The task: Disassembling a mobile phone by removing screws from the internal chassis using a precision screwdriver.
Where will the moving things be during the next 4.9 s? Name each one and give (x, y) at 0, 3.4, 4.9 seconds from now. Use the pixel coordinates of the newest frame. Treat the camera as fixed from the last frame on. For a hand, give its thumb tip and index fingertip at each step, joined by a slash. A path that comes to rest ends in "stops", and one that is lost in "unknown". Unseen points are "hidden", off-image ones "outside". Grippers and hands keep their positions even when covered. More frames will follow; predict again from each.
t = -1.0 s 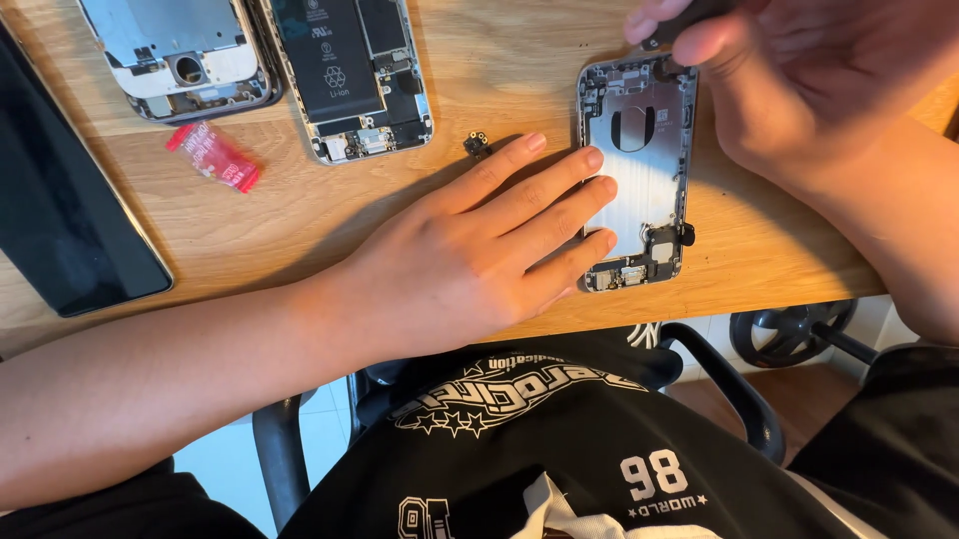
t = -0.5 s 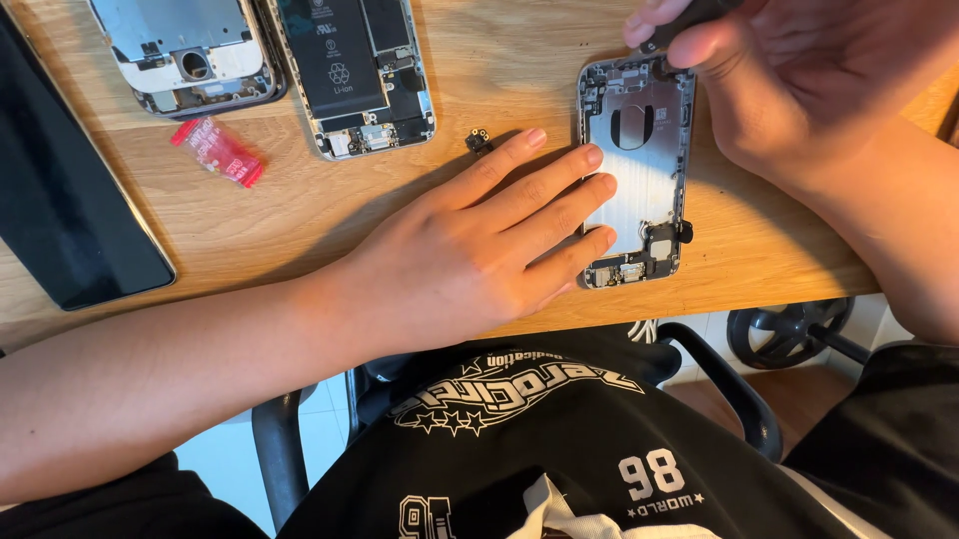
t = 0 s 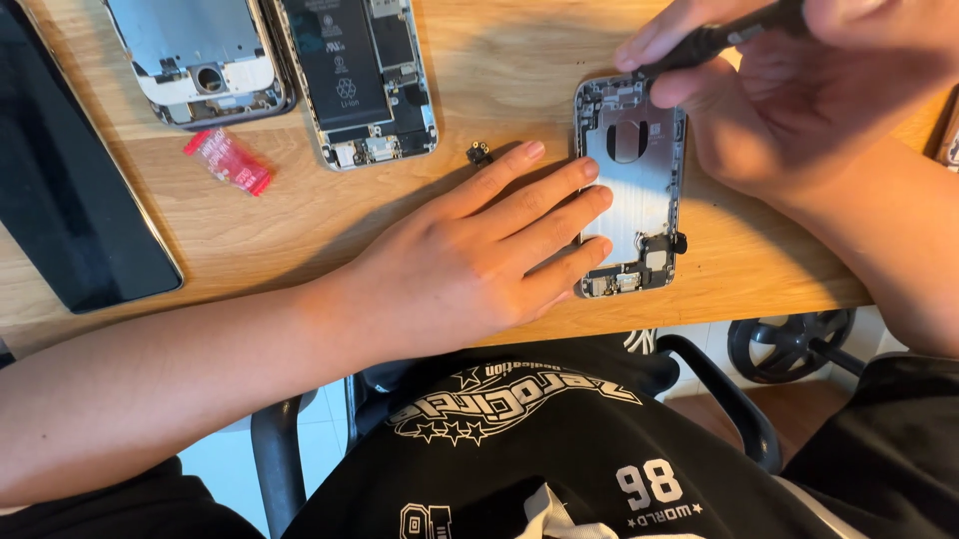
black precision screwdriver: (709, 42) (699, 25) (779, 23)
left hand: (578, 271)/(594, 241) (592, 252)/(606, 225) (622, 261)/(598, 73)
right hand: (693, 66)/outside (725, 16)/(745, 17) (782, 27)/outside

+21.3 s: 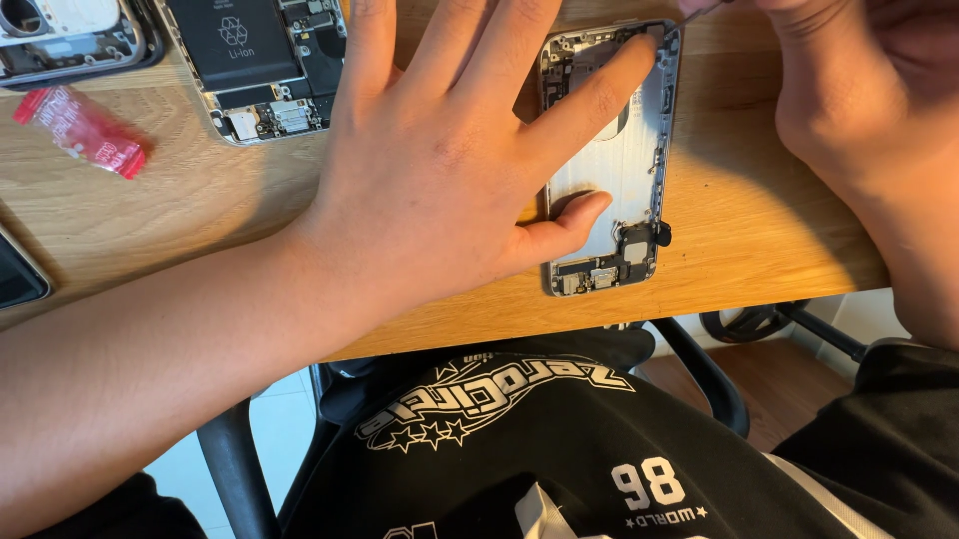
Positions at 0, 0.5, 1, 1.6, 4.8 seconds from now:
black precision screwdriver: hidden hidden (769, 19) (786, 20) (744, 13)
left hand: (596, 168)/(635, 38) (591, 170)/(612, 43) (590, 177)/(610, 40) (589, 180)/(613, 37) (578, 206)/(563, 8)

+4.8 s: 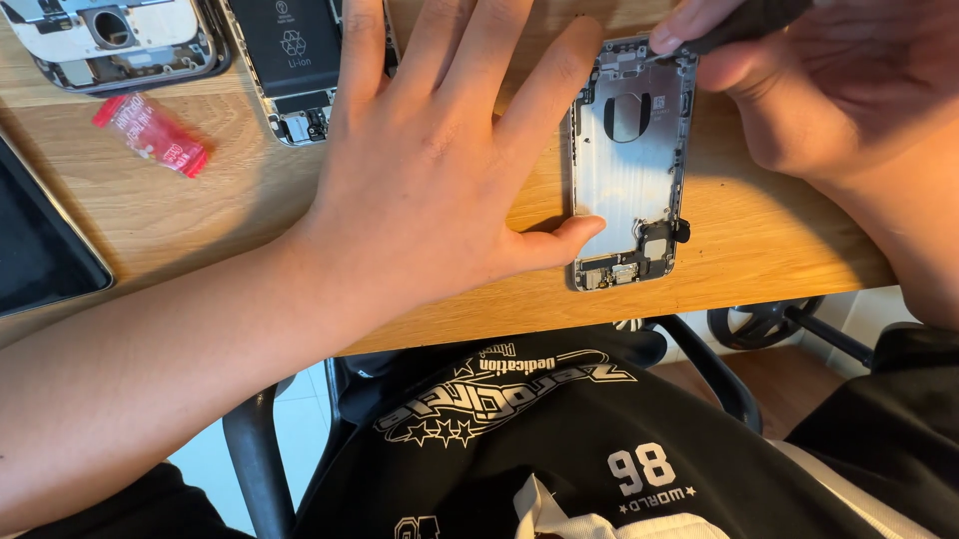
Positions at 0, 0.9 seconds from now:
black precision screwdriver: (752, 19) (773, 35)
right hand: (705, 36)/(694, 50) (782, 53)/(832, 89)

